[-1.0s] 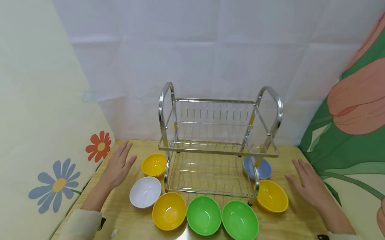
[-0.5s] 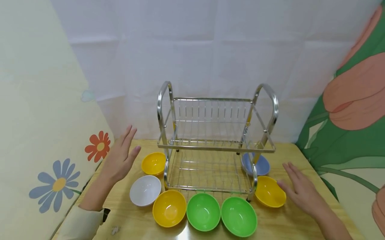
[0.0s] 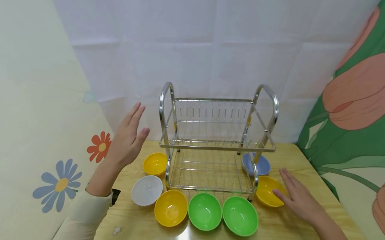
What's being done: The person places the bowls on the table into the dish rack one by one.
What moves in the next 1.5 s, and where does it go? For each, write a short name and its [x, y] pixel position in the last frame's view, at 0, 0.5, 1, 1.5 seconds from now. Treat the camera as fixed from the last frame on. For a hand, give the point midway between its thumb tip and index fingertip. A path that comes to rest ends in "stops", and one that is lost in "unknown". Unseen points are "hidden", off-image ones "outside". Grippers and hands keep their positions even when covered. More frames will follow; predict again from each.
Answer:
left hand: [147, 117] [160, 103] [170, 96] [174, 93]
right hand: [280, 180] [275, 186] [273, 188] [271, 191]

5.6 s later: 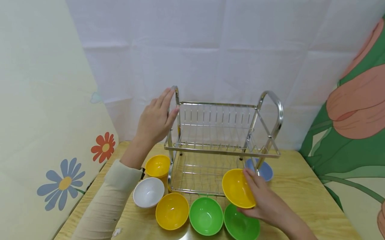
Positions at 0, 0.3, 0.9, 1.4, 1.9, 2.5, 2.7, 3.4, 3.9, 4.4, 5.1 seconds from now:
yellow plastic bowl: [239, 189] [235, 189] [227, 189] [222, 189] [217, 189] [215, 189] [214, 189] [212, 190] [212, 190] [208, 184] [213, 182]
left hand: [177, 99] [170, 102] [151, 117] [154, 151] [186, 184] [205, 188] [208, 189] [212, 191] [212, 192] [208, 186] [213, 185]
right hand: [243, 192] [239, 192] [230, 192] [227, 192] [222, 194] [220, 193] [219, 193] [217, 194] [216, 194] [225, 182] [224, 170]

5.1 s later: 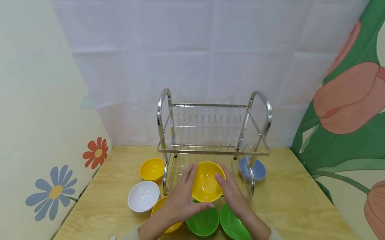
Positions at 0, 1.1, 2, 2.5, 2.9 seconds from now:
yellow plastic bowl: [208, 181] [207, 178] [197, 174] [192, 177] [190, 177]
left hand: [207, 185] [186, 177] [151, 125] [168, 102] [175, 98]
right hand: [218, 170] [211, 162] [196, 158] [188, 164] [186, 165]

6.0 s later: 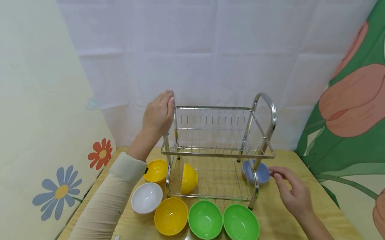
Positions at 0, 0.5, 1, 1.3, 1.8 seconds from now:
right hand: [276, 173] [276, 169] [271, 169] [269, 168] [264, 169]

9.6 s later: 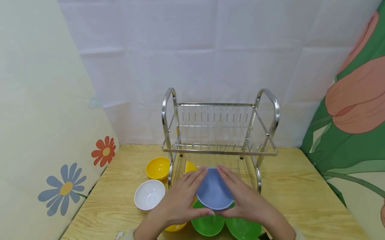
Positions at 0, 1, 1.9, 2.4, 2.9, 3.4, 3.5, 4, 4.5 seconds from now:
blue plastic bowl: [215, 189] [209, 188] [213, 187] [214, 186] [214, 186] [216, 179] [216, 178] [216, 174] [212, 173]
left hand: [212, 193] [207, 191] [210, 191] [212, 191] [212, 190] [186, 180] [180, 176] [164, 151] [165, 122]
right hand: [218, 192] [218, 189] [227, 170] [225, 169] [222, 169] [221, 163] [221, 162] [217, 159] [210, 159]

